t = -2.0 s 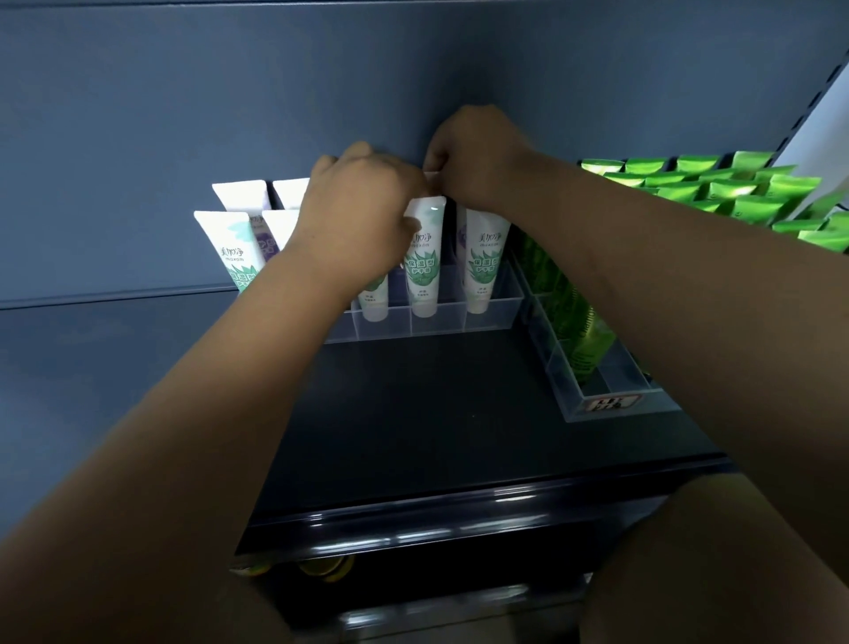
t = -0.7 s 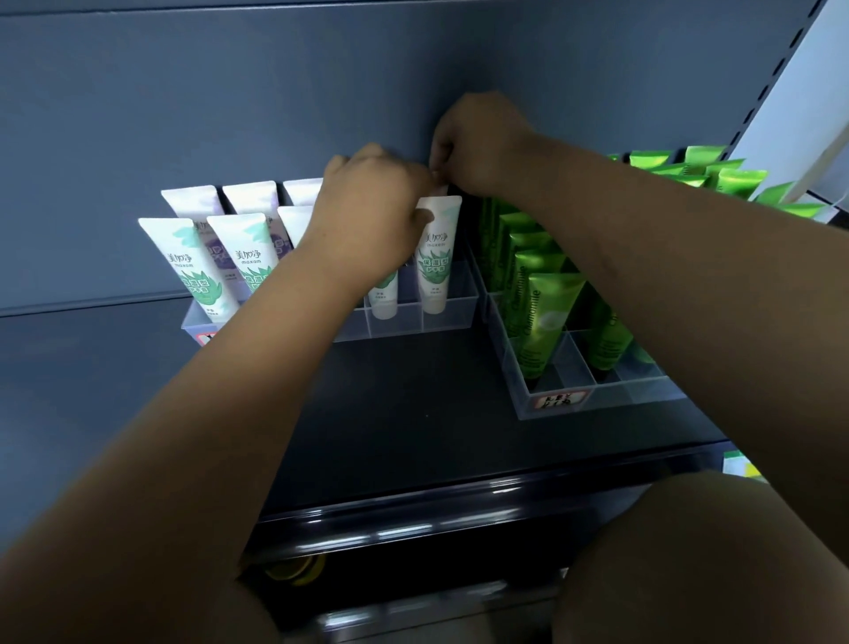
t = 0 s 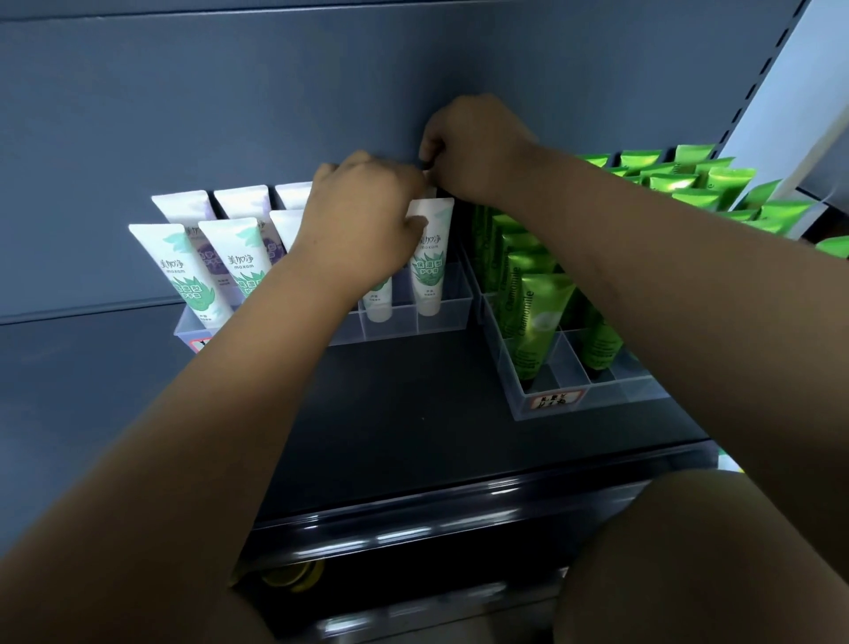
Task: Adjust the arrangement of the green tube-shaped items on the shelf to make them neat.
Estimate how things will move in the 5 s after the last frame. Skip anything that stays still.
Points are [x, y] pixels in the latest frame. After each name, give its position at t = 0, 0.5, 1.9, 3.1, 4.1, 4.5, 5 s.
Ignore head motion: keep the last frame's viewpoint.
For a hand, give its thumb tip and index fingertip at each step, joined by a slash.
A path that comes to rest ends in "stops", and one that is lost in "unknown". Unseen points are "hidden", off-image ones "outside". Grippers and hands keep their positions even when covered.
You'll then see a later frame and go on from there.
left hand: [416, 208]/[419, 187] [526, 199]/[526, 196] [534, 300]/[532, 276] [537, 332]/[532, 308] [533, 317]/[526, 277] [538, 320]/[530, 274] [499, 269]/[509, 261]
right hand: [437, 169]/[425, 162] [561, 173]/[545, 181] [545, 243]/[533, 240] [551, 248]/[532, 239] [565, 238]/[559, 232] [590, 236]/[580, 229] [570, 245]/[563, 246]

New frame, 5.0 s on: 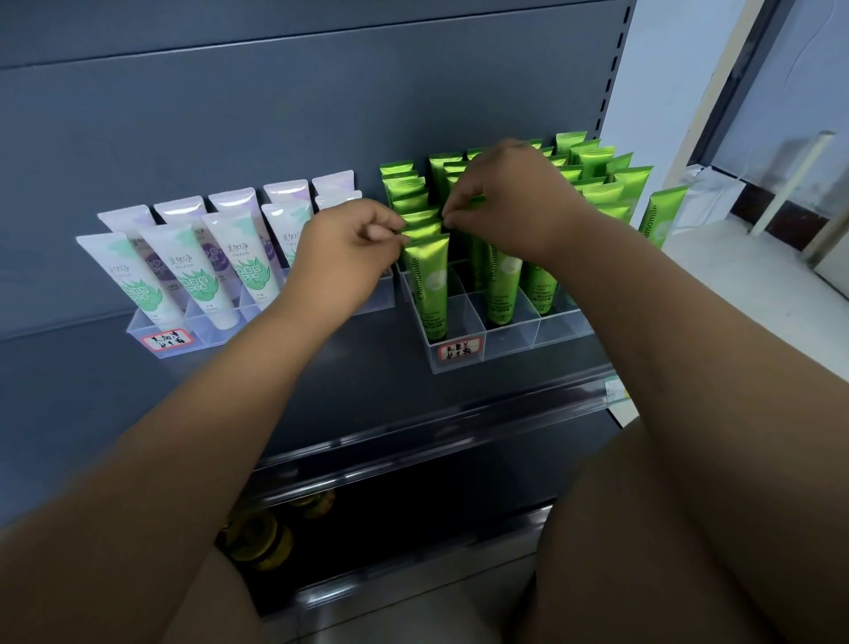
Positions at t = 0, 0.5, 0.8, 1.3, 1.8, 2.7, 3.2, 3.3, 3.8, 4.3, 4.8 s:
left hand: [394, 242]/[401, 235] [402, 235]/[407, 224] [398, 234]/[405, 222] [375, 205]/[382, 196] [390, 219]/[392, 212] [370, 185]/[384, 188] [394, 202]/[392, 193] [395, 202]/[397, 194] [393, 205]/[399, 199] [372, 170]/[381, 170] [403, 184]/[400, 183]
right hand: [446, 216]/[445, 219] [449, 209]/[445, 216] [448, 212]/[446, 221] [458, 188]/[452, 196] [433, 200]/[430, 203] [436, 180]/[433, 188] [422, 175]/[419, 179] [422, 176]/[418, 179] [425, 171]/[427, 177] [430, 154]/[441, 171] [422, 162]/[424, 162]

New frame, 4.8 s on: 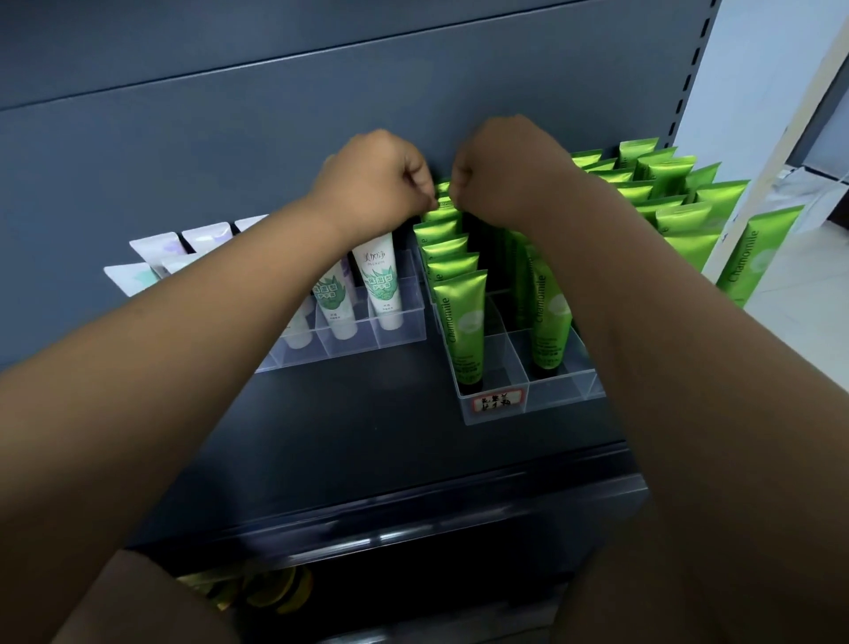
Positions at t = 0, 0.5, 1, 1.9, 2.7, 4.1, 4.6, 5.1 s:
shiny green tube: [443, 187] [443, 187] [443, 187] [443, 187] [443, 187] [431, 189] [425, 191] [435, 190]
left hand: [436, 208]/[434, 206] [409, 199]/[425, 201] [416, 187]/[417, 188] [413, 187]/[414, 186] [405, 197]/[411, 194] [407, 182]/[417, 181] [394, 177]/[407, 181] [424, 164]/[400, 189]
right hand: [459, 182]/[463, 181] [454, 180]/[449, 181] [459, 181]/[451, 187] [453, 167]/[444, 169] [450, 173]/[437, 181] [470, 170]/[451, 178] [460, 172]/[444, 183] [439, 158]/[476, 173]

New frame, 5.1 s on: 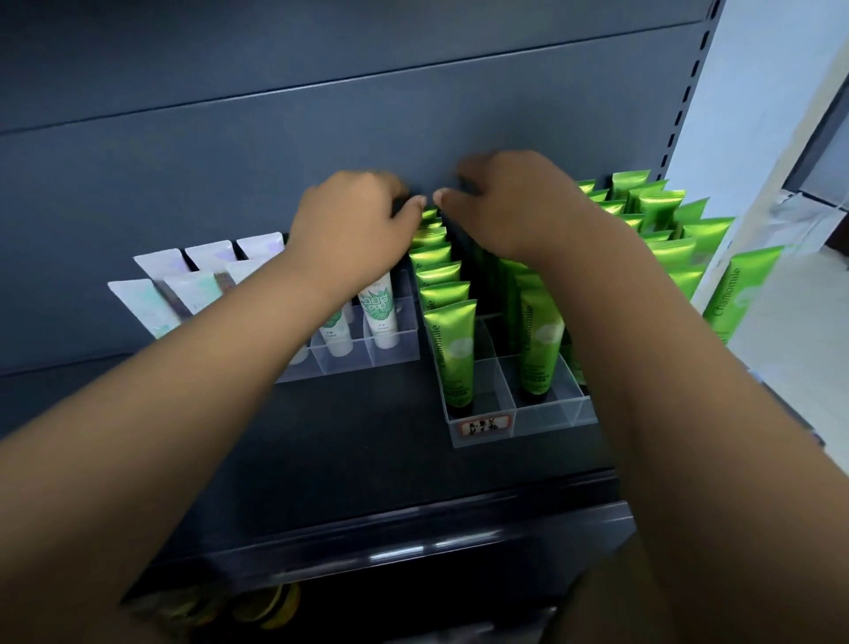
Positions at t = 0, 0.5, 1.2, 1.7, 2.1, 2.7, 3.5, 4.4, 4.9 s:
shiny green tube: hidden [550, 284] [550, 284] [550, 284] [550, 284] [550, 284] [543, 280] [517, 280] [517, 280]
shiny green tube: hidden [539, 265] [539, 265] [539, 265] [539, 265] [539, 265] [539, 265] [527, 265] [521, 265]
left hand: [420, 195]/[397, 215] [482, 228]/[435, 259] [538, 293]/[532, 284] [547, 298]/[541, 294] [544, 299]/[538, 293] [513, 290]/[525, 301] [517, 259]/[511, 280] [501, 264]/[511, 277] [493, 263]/[506, 273]
right hand: [434, 190]/[470, 203] [562, 234]/[557, 195] [585, 295]/[574, 284] [586, 286]/[566, 283] [587, 282]/[567, 285] [573, 282]/[559, 287] [587, 273]/[565, 261] [555, 256]/[542, 259] [547, 257]/[538, 263]

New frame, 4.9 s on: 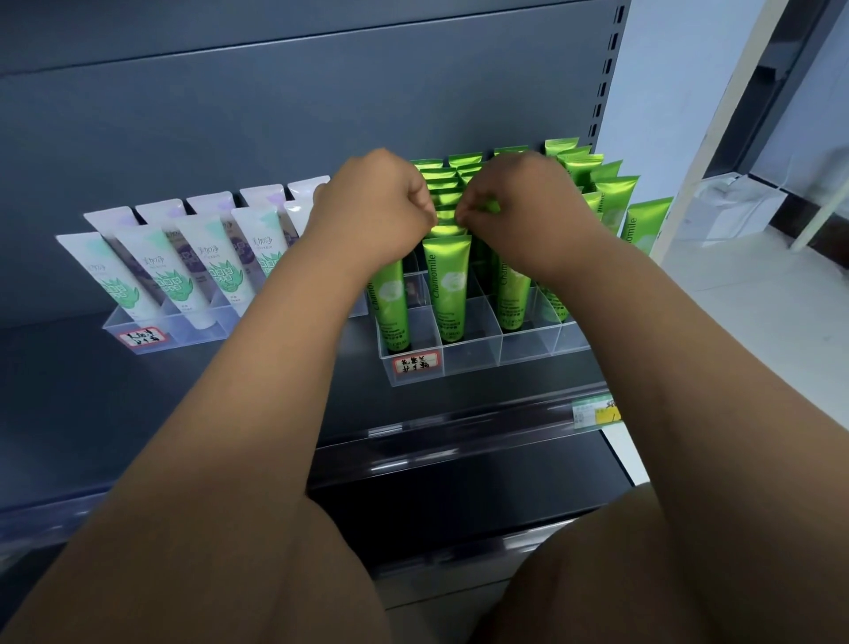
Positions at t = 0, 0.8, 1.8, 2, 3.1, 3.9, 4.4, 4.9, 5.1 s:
shiny green tube: [447, 199] [447, 199] [439, 200] [431, 200] [444, 200] [435, 199] [425, 203] stops
left hand: [419, 213]/[431, 222] [418, 215]/[426, 219] [412, 204]/[423, 208] [402, 205]/[414, 211] [424, 189]/[432, 194] [417, 191]/[424, 188] [405, 193]/[408, 191] [416, 178]/[412, 181] [414, 157]/[418, 161]
right hand: [465, 207]/[460, 214] [459, 208]/[458, 216] [462, 189]/[456, 197] [453, 190]/[447, 199] [464, 166]/[461, 173] [449, 177]/[443, 176] [438, 183]/[432, 180] [454, 159]/[447, 162] [465, 148]/[456, 153]

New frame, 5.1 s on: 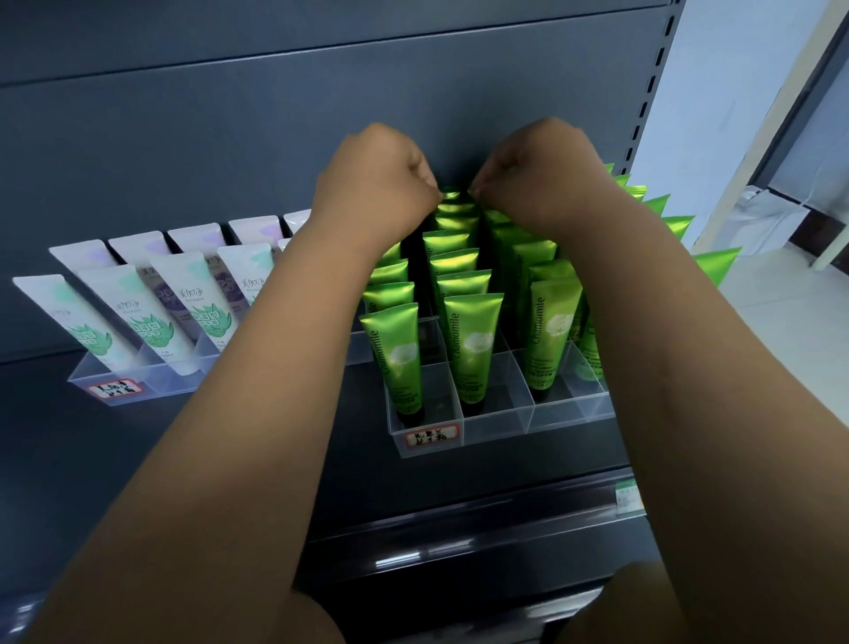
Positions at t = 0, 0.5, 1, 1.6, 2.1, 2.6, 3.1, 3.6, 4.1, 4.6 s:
shiny green tube: [456, 223] [456, 223] [439, 225] stops
shiny green tube: [455, 207] [455, 208] [442, 208] [454, 209] [442, 209] stops
left hand: [431, 190]/[435, 194] [436, 216]/[448, 221] [426, 206]/[415, 217] [444, 201]/[449, 208] [429, 197]/[427, 200] [407, 204]/[407, 214] [418, 185]/[433, 189] [407, 179]/[412, 187] [410, 187]/[415, 191] [417, 197]/[422, 202]
right hand: [491, 180]/[479, 185] [481, 196]/[470, 200] [460, 195]/[453, 199] [476, 188]/[472, 184] [461, 188]/[463, 187] [457, 188]/[446, 196] [474, 185]/[454, 189] [474, 190]/[459, 203] [470, 189]/[448, 193] [471, 191]/[454, 197]

